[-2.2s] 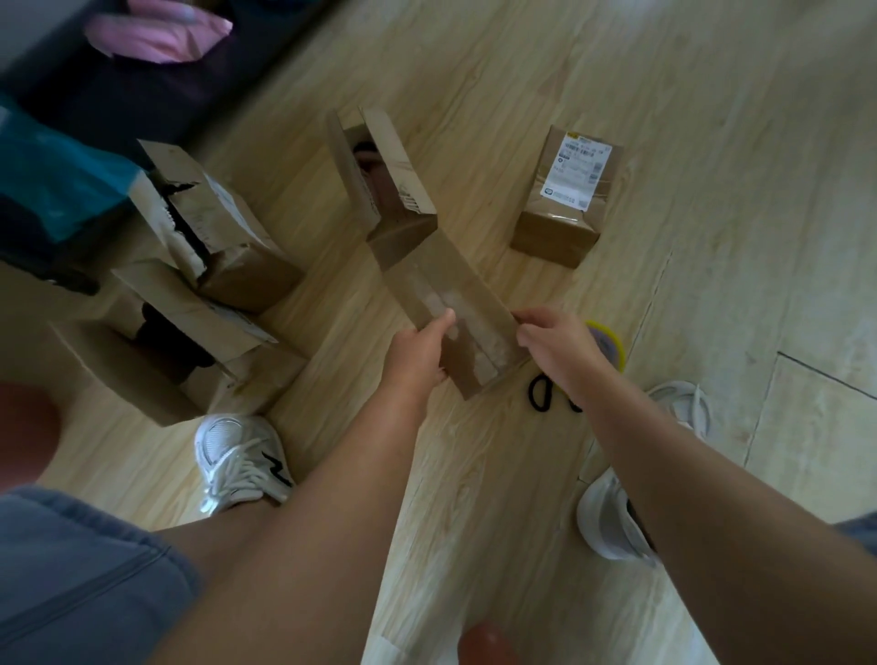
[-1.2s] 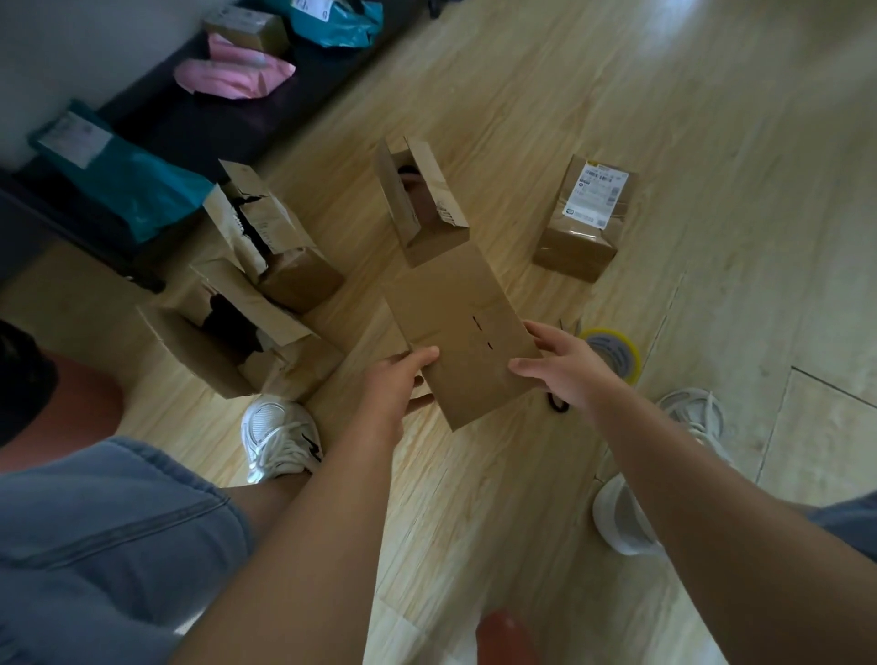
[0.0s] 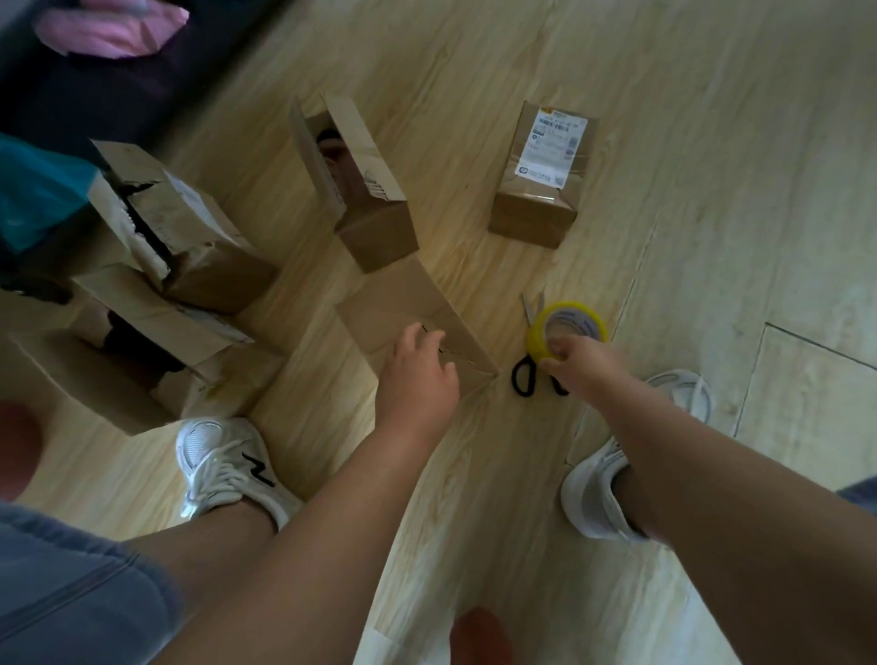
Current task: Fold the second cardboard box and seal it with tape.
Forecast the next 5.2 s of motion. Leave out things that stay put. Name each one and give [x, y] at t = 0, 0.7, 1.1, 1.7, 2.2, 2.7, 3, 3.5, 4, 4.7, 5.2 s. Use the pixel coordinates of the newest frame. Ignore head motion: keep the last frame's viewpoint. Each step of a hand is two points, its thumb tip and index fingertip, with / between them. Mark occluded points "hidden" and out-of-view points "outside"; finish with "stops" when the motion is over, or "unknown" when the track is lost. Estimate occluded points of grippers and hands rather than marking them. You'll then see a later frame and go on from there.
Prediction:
plain brown cardboard box: [414, 329] [411, 360] stops
yellow packing tape roll: [567, 337] [502, 322] [458, 340] [427, 346] [430, 344] [438, 344] [427, 333] [445, 335] [441, 337] [434, 334] [416, 331]
left hand: [444, 356]/[436, 326] [463, 352]/[457, 283] [444, 366]/[432, 298] [421, 323]/[405, 291] [424, 309]/[413, 287] [399, 286]/[415, 306] [374, 283]/[397, 318] [406, 293]/[406, 279] [442, 314]/[416, 272] [401, 270]/[415, 289] [382, 272]/[408, 307]
right hand: [542, 356]/[550, 340] [510, 286]/[506, 290] [485, 302]/[471, 307] [460, 373]/[438, 348] [449, 358]/[429, 338] [440, 277]/[431, 312] [458, 309]/[438, 304] [452, 310]/[441, 306] [460, 293]/[448, 294] [442, 297]/[429, 305] [423, 297]/[413, 298]

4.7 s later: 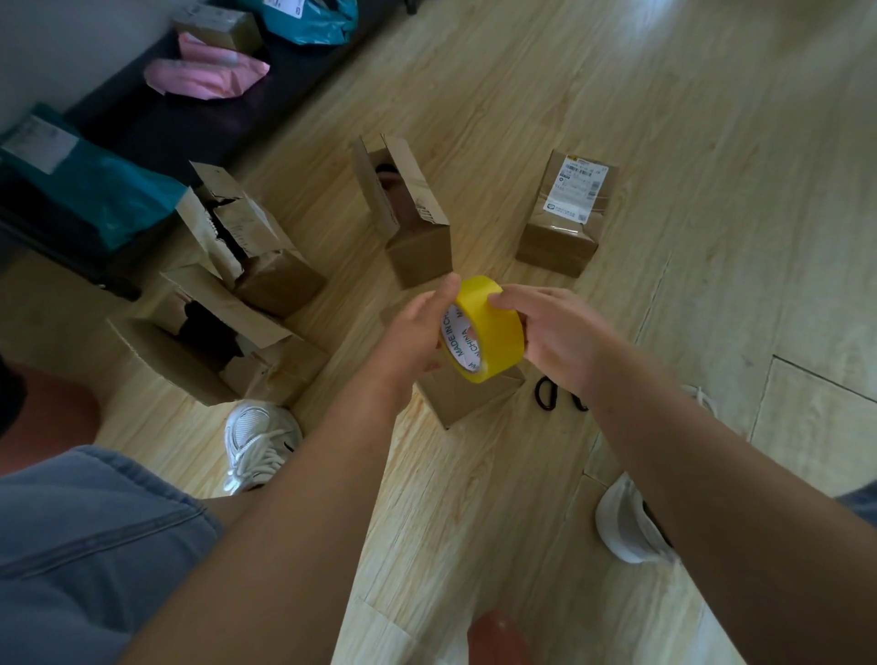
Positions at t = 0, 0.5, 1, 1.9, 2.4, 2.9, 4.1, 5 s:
yellow packing tape roll: [481, 329] [467, 324] [490, 327] [448, 311] [459, 314] [466, 320] [481, 334] [489, 345]
left hand: [457, 274]/[461, 294] [439, 275]/[456, 308] [484, 284]/[478, 284] [410, 288]/[461, 342] [423, 287]/[452, 323] [440, 274]/[465, 324] [492, 366]/[466, 288] [469, 324]/[458, 313]
right hand: [488, 299]/[475, 307] [474, 297]/[465, 297] [486, 263]/[477, 298] [475, 332]/[460, 305] [481, 320]/[467, 315] [467, 325]/[459, 302] [496, 325]/[482, 322] [505, 338]/[490, 343]

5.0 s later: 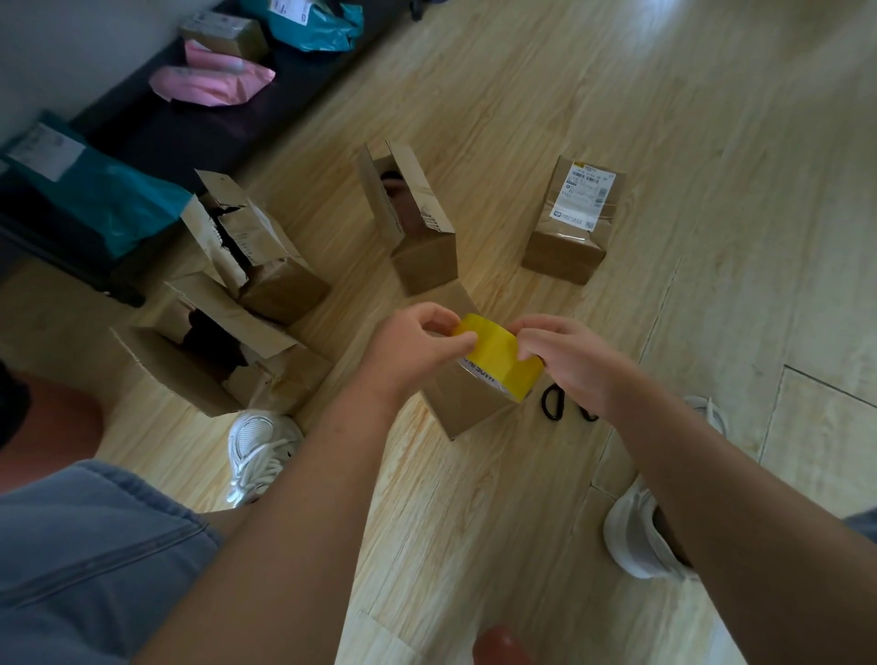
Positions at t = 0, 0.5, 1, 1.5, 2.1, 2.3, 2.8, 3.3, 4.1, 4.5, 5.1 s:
yellow packing tape roll: [496, 358] [487, 350] [483, 348] [467, 351] [469, 352] [469, 349] [472, 352] [506, 361] [502, 370] stops
left hand: [475, 336]/[464, 324] [455, 308]/[463, 314] [487, 306]/[468, 297] [464, 302]/[460, 306] [461, 298]/[465, 306] [451, 293]/[461, 313] [448, 293]/[461, 322] [475, 337]/[489, 323] [477, 344]/[484, 353] [475, 349]/[482, 359] [486, 343]/[486, 353]
right hand: [512, 352]/[497, 355] [521, 339]/[519, 342] [497, 337]/[480, 333] [495, 364]/[460, 353] [496, 356]/[463, 348] [492, 342]/[467, 339] [493, 349]/[475, 352] [524, 294]/[530, 344] [503, 300]/[512, 352] [501, 302]/[512, 356] [500, 303]/[506, 353]

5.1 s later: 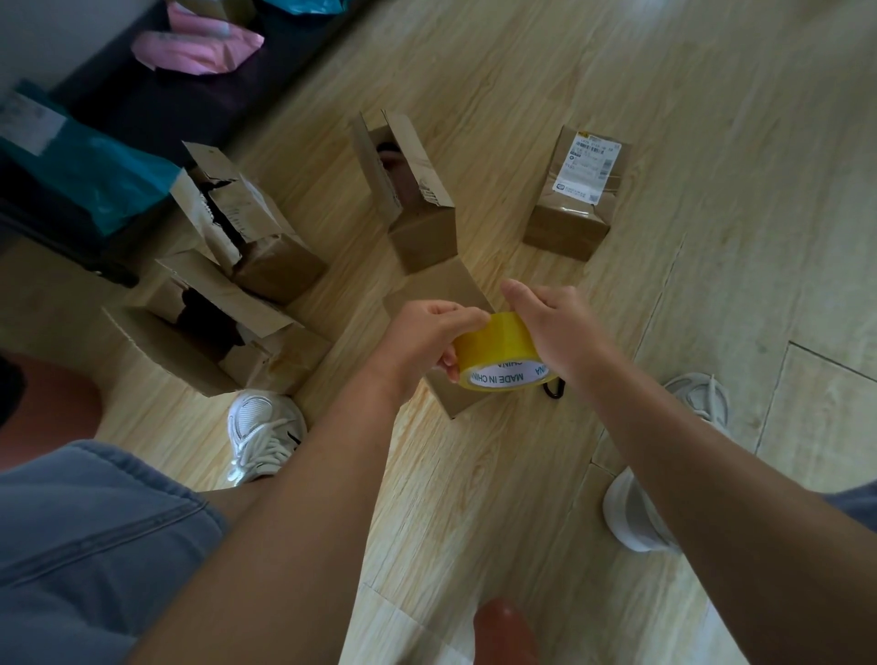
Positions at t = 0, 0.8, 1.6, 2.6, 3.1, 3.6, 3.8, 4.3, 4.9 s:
yellow packing tape roll: [503, 351] [479, 360] [472, 350] [473, 350] [507, 343] [504, 343] [507, 344] [508, 345] [508, 352]
left hand: [486, 318]/[487, 329] [491, 294]/[461, 334] [478, 281]/[457, 324] [477, 281]/[455, 324] [478, 296]/[488, 332] [493, 319]/[496, 338] [490, 319]/[499, 329] [492, 321]/[500, 333] [489, 328]/[492, 341]
right hand: [502, 278]/[507, 329] [497, 326]/[499, 339] [499, 325]/[502, 334] [495, 325]/[507, 342] [518, 269]/[521, 317] [513, 264]/[524, 326] [517, 262]/[523, 324] [518, 266]/[525, 324] [512, 274]/[521, 330]

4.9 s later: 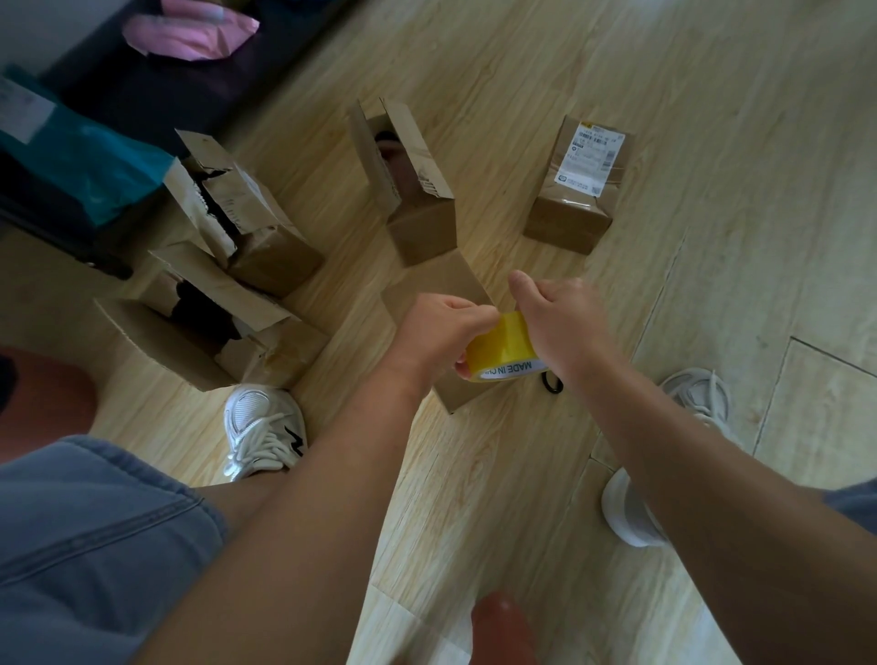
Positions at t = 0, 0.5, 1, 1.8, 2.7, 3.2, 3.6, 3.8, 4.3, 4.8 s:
yellow packing tape roll: [508, 347] [507, 350] [506, 354] [508, 354] [526, 365] [521, 367] [475, 307] [480, 301] [487, 299] [489, 322]
left hand: [489, 322]/[492, 336] [488, 327]/[486, 340] [475, 339]/[480, 350] [483, 330]/[485, 338] [500, 320]/[515, 314] [500, 316]/[503, 310] [447, 288]/[445, 282] [446, 283]/[448, 281] [439, 284]/[438, 287] [455, 316]/[449, 321]
right hand: [513, 267]/[522, 325] [511, 275]/[518, 328] [509, 280]/[517, 333] [510, 279]/[516, 330] [520, 297]/[524, 328] [522, 294]/[518, 324] [482, 313]/[487, 317] [484, 328]/[484, 322] [487, 330]/[492, 336] [484, 341]/[498, 345]

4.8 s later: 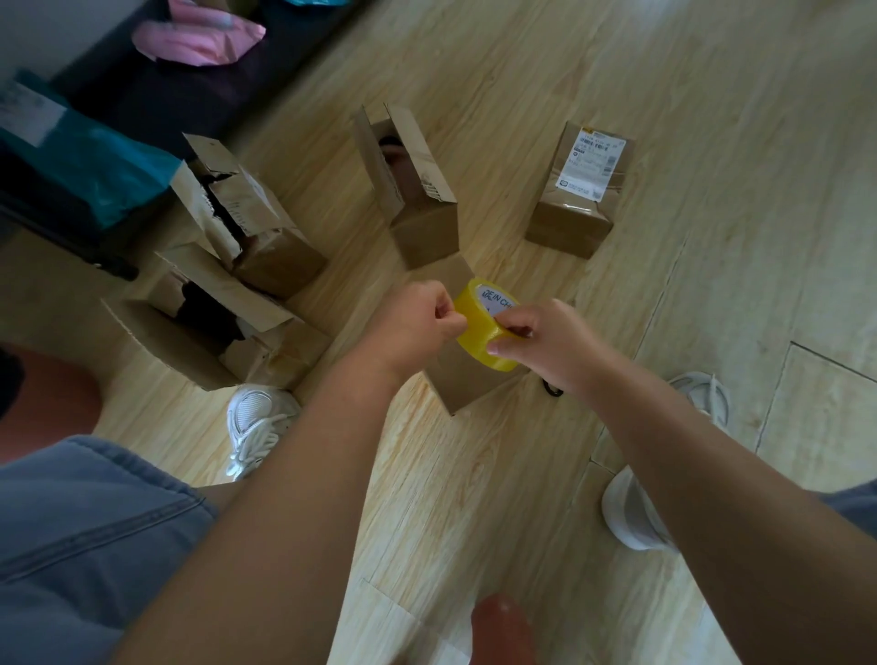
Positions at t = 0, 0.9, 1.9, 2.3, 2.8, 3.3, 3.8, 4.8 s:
yellow packing tape roll: [491, 324] [493, 366] [494, 374] [528, 400] [528, 394] [541, 411] [533, 410] [532, 410]
left hand: [457, 318]/[451, 323] [448, 311]/[439, 309] [402, 238]/[386, 220] [402, 265]/[388, 257] [415, 273]/[407, 258] [416, 256]/[419, 247] [424, 254]/[429, 246] [424, 260]/[422, 251]
right hand: [486, 343]/[499, 347] [474, 342]/[502, 366] [481, 327]/[509, 372] [491, 351]/[542, 382] [509, 363]/[527, 398] [505, 355]/[561, 389] [504, 347]/[537, 380] [504, 347]/[536, 381]

